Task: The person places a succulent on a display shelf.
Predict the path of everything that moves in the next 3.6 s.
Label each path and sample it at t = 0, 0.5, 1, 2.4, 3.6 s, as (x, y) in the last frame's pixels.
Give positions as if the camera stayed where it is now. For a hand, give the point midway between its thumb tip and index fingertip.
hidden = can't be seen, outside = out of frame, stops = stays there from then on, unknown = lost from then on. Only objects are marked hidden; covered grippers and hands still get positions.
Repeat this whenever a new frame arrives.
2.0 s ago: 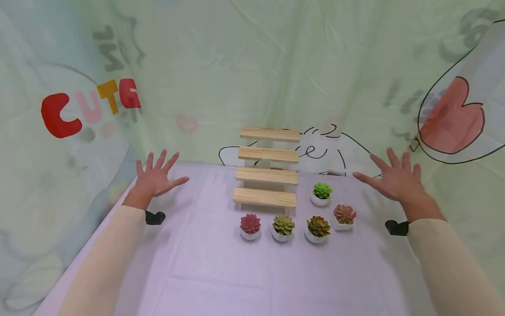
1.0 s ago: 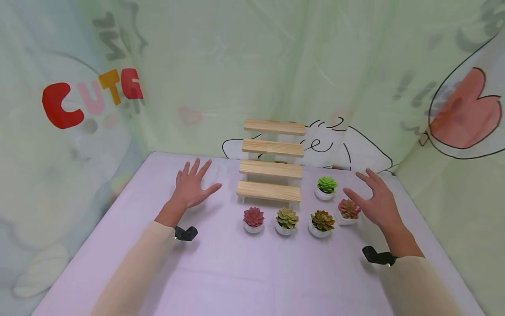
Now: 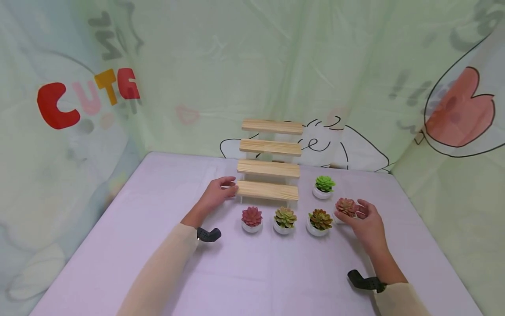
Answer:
pink succulent in square white pot: (346, 210) (346, 210) (345, 209) (338, 189) (296, 150)
right hand: (359, 205) (357, 210) (356, 211) (352, 190) (311, 152)

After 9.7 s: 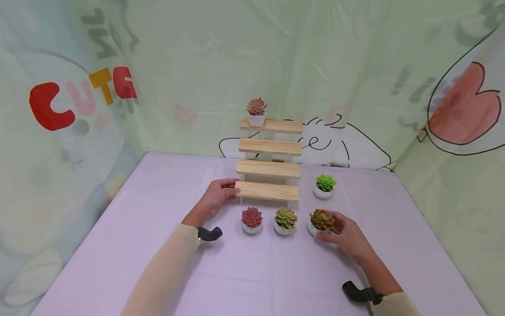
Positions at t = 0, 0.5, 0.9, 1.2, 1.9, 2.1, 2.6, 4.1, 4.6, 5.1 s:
dark green red-tipped succulent in round white pot: (320, 222) (319, 222) (317, 219) (315, 211) (309, 177) (306, 170) (301, 150) (290, 116) stops
right hand: (329, 223) (328, 222) (326, 219) (325, 209) (319, 179) (316, 171) (313, 153) (303, 118) stops

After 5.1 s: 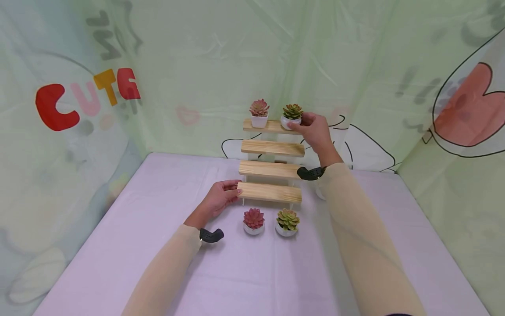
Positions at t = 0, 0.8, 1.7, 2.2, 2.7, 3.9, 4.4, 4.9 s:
bright green succulent in round white pot: (320, 191) (320, 191) (320, 191) (328, 188) (329, 188) (327, 189) (323, 185) (318, 174)
right hand: (303, 119) (324, 133) (338, 176) (337, 184) (338, 187) (336, 188) (333, 184) (327, 173)

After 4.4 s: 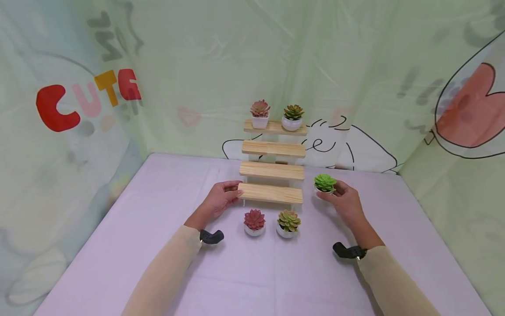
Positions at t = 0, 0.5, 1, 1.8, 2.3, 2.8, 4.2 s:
bright green succulent in round white pot: (324, 186) (319, 175) (306, 167) (287, 153) (277, 145) (266, 140) (259, 137)
right hand: (334, 185) (328, 174) (317, 165) (298, 154) (289, 145) (279, 140) (271, 139)

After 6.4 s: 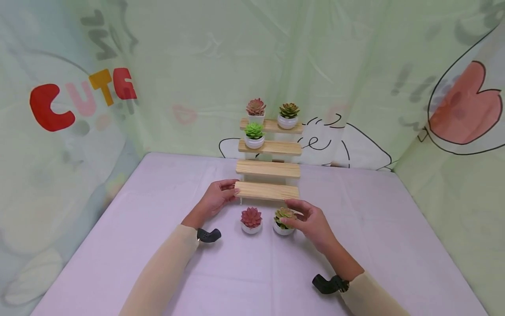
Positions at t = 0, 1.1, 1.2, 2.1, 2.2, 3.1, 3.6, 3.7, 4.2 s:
olive green succulent in round white pot: (284, 221) (285, 221) (285, 222) (285, 219) (284, 218) (285, 185) (290, 169) (290, 167) (292, 153)
right hand: (295, 210) (294, 222) (293, 222) (293, 219) (293, 218) (296, 185) (301, 168) (302, 165) (304, 152)

